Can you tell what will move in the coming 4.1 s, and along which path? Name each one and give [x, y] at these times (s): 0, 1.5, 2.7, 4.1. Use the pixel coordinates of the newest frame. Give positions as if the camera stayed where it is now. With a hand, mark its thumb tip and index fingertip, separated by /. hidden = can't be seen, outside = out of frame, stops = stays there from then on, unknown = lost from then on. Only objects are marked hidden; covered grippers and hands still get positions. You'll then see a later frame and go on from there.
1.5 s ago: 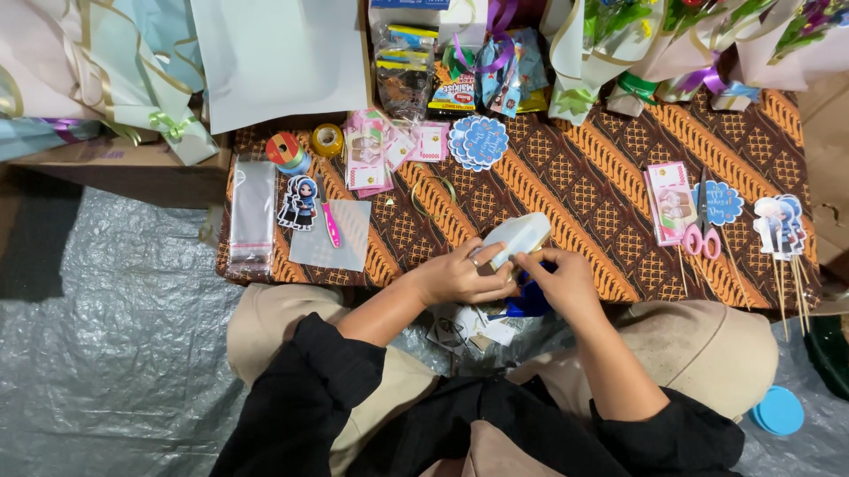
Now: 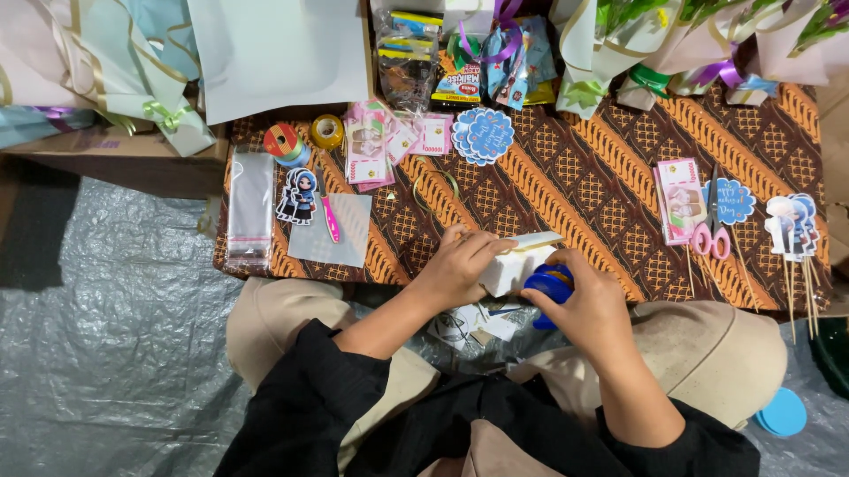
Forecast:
white foam block with pale blue paper wrap: [517, 262] [509, 280] [504, 239] [502, 222]
blue tape dispenser: [549, 290] [555, 279] [524, 300] [501, 295]
left hand: [500, 279]/[514, 245] [504, 303]/[521, 267] [497, 260]/[497, 227] [482, 223]/[472, 207]
right hand: [528, 296]/[547, 263] [541, 271]/[557, 244] [514, 293]/[514, 269] [492, 294]/[492, 245]

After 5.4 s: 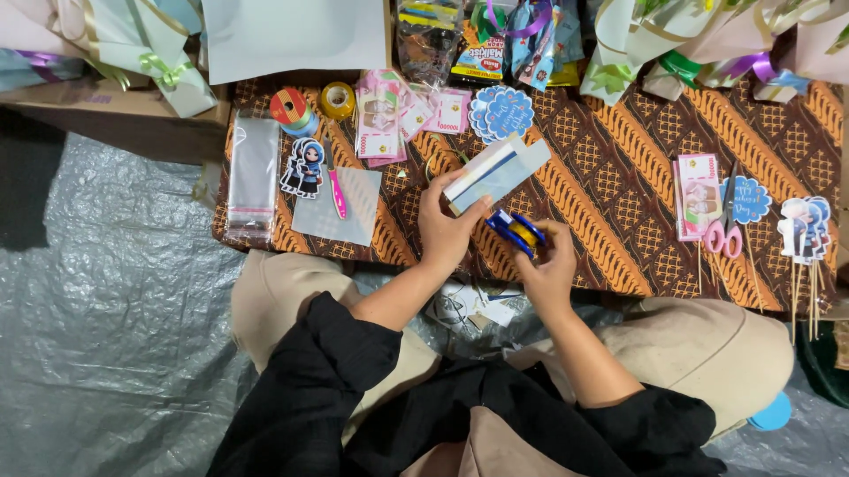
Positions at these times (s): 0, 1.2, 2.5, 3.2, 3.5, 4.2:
white foam block with pale blue paper wrap: [492, 174] [495, 172] [508, 188] [505, 183] [503, 182] [507, 173]
blue tape dispenser: [517, 233] [521, 224] [511, 234] [506, 236] [520, 239] [545, 220]
left hand: [492, 195]/[463, 172] [496, 195]/[465, 172] [505, 210]/[478, 191] [500, 201]/[481, 193] [498, 204]/[478, 194] [481, 188]/[477, 186]
right hand: [516, 251]/[534, 230] [523, 251]/[555, 243] [506, 244]/[512, 218] [504, 250]/[516, 226] [510, 251]/[548, 222] [532, 240]/[561, 204]

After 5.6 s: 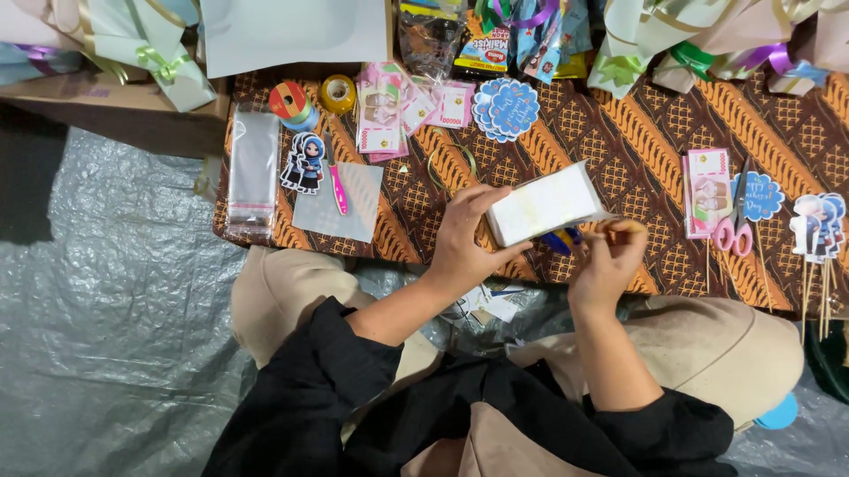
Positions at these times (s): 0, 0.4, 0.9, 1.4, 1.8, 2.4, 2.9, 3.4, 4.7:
white foam block with pale blue paper wrap: [543, 205] [536, 247] [531, 258] [530, 250] [531, 245] [524, 264] [523, 267] [529, 263] [515, 247]
left hand: [525, 244]/[506, 187] [537, 268]/[538, 213] [543, 303]/[521, 206] [527, 280]/[556, 233] [521, 272]/[543, 238] [514, 293]/[529, 249] [514, 292]/[518, 262] [513, 283]/[535, 257] [509, 271]/[518, 239]
right hand: [589, 235]/[612, 230] [538, 260]/[559, 211] [521, 300]/[545, 235] [519, 269]/[546, 230] [537, 285]/[558, 250] [516, 288]/[535, 267] [518, 292]/[536, 265] [529, 281]/[544, 269] [528, 278]/[539, 247]

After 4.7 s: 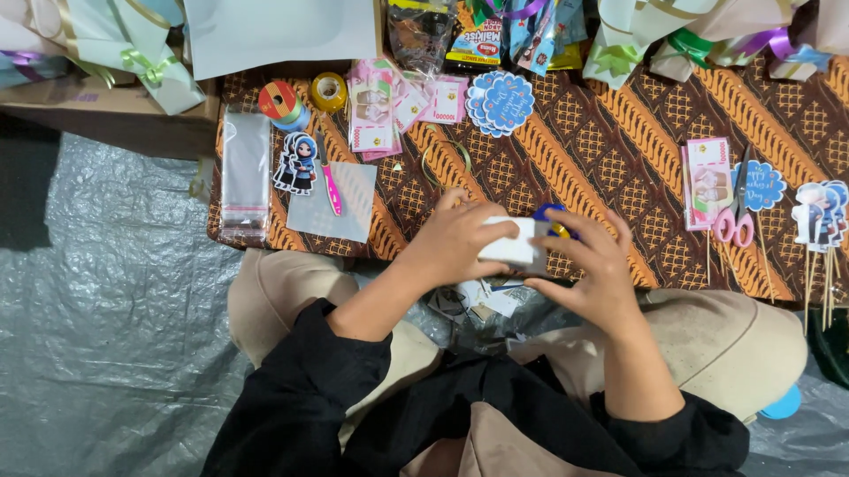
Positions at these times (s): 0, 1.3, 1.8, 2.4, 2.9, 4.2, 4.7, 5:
white foam block with pale blue paper wrap: [511, 245] [500, 223] [481, 215] [483, 209] [483, 209] [483, 209] [487, 209] [491, 216]
blue tape dispenser: [553, 221] [552, 226] [536, 232] [536, 244] [535, 249] [546, 300] [558, 297] [569, 292]
left hand: [506, 270]/[514, 237] [487, 241]/[495, 213] [510, 248]/[533, 214] [535, 253]/[541, 227] [534, 259]/[541, 231] [530, 301]/[537, 263] [506, 215]/[491, 159] [479, 233]/[479, 195]
right hand: [525, 277]/[536, 245] [547, 226]/[552, 227] [527, 234]/[538, 234] [534, 246]/[541, 245] [533, 254]/[539, 250] [536, 282]/[541, 289] [557, 272]/[556, 276] [575, 268]/[574, 270]

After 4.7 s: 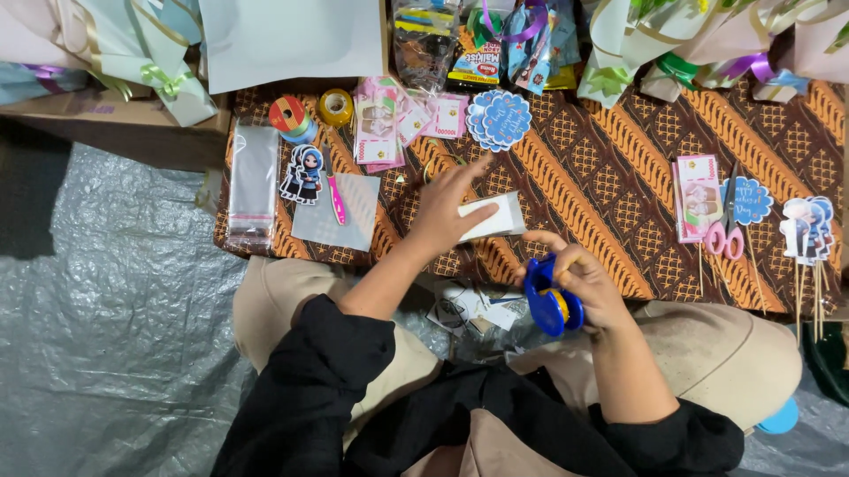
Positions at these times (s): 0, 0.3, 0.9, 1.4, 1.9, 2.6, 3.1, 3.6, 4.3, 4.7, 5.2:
white foam block with pale blue paper wrap: [484, 217] [488, 225] [513, 231] [512, 231] [515, 230] [514, 230] [514, 224] [512, 223] [509, 219] [510, 211] [508, 206]
blue tape dispenser: [552, 297] [562, 292] [551, 284] [528, 287] [524, 287] [524, 281] [510, 266] [512, 263] [554, 258] [558, 254] [558, 245]
left hand: [503, 222]/[488, 170] [477, 241]/[477, 205] [508, 258]/[508, 229] [498, 254]/[502, 224] [502, 256]/[520, 233] [502, 252]/[519, 237] [482, 239]/[517, 228] [488, 243]/[512, 226] [487, 216]/[505, 197] [487, 211]/[501, 187] [479, 207]/[498, 181]
right hand: [552, 276]/[551, 279] [569, 272]/[568, 274] [539, 249]/[541, 250] [527, 250]/[530, 253] [523, 245]/[524, 248] [526, 240]/[525, 248] [538, 242]/[540, 250] [489, 287]/[518, 236] [566, 272]/[548, 229] [565, 267]/[552, 223] [566, 264]/[552, 218]

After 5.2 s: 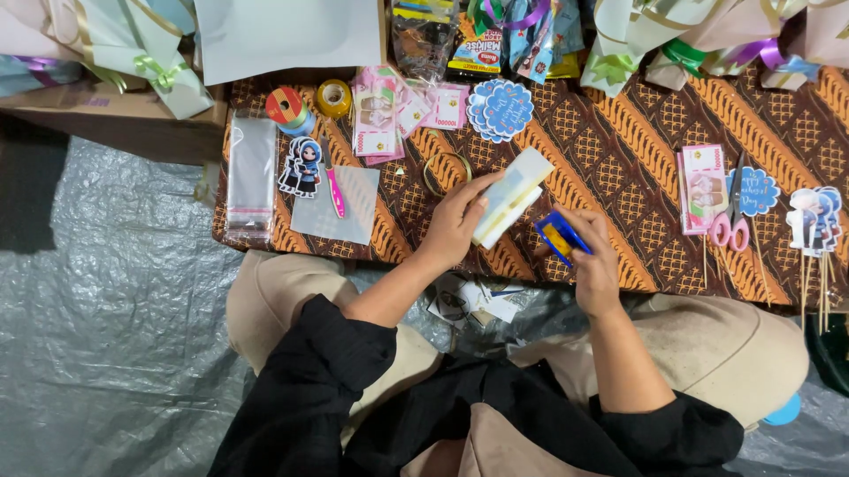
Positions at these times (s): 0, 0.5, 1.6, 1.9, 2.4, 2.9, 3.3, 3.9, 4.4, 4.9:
white foam block with pale blue paper wrap: [509, 197] [506, 188] [513, 202] [510, 202] [498, 188] [502, 191] [500, 208] stops
blue tape dispenser: [560, 237] [530, 213] [548, 248] [550, 243] [562, 230] [580, 234] [550, 228] [543, 232] [537, 233] [537, 226]
left hand: [480, 199]/[499, 172] [478, 189]/[491, 160] [480, 199]/[499, 174] [478, 198]/[498, 175] [465, 184]/[483, 157] [467, 188]/[483, 160] [471, 203]/[484, 183] [503, 225]/[497, 189] [496, 222]/[487, 193] [492, 225]/[506, 200]
right hand: [568, 257]/[554, 209] [541, 243]/[564, 199] [571, 251]/[548, 221] [573, 249]/[548, 221] [595, 242]/[583, 217] [610, 245]/[598, 221] [573, 240]/[559, 213] [526, 237]/[534, 211] [527, 237]/[525, 215] [537, 235]/[540, 205]

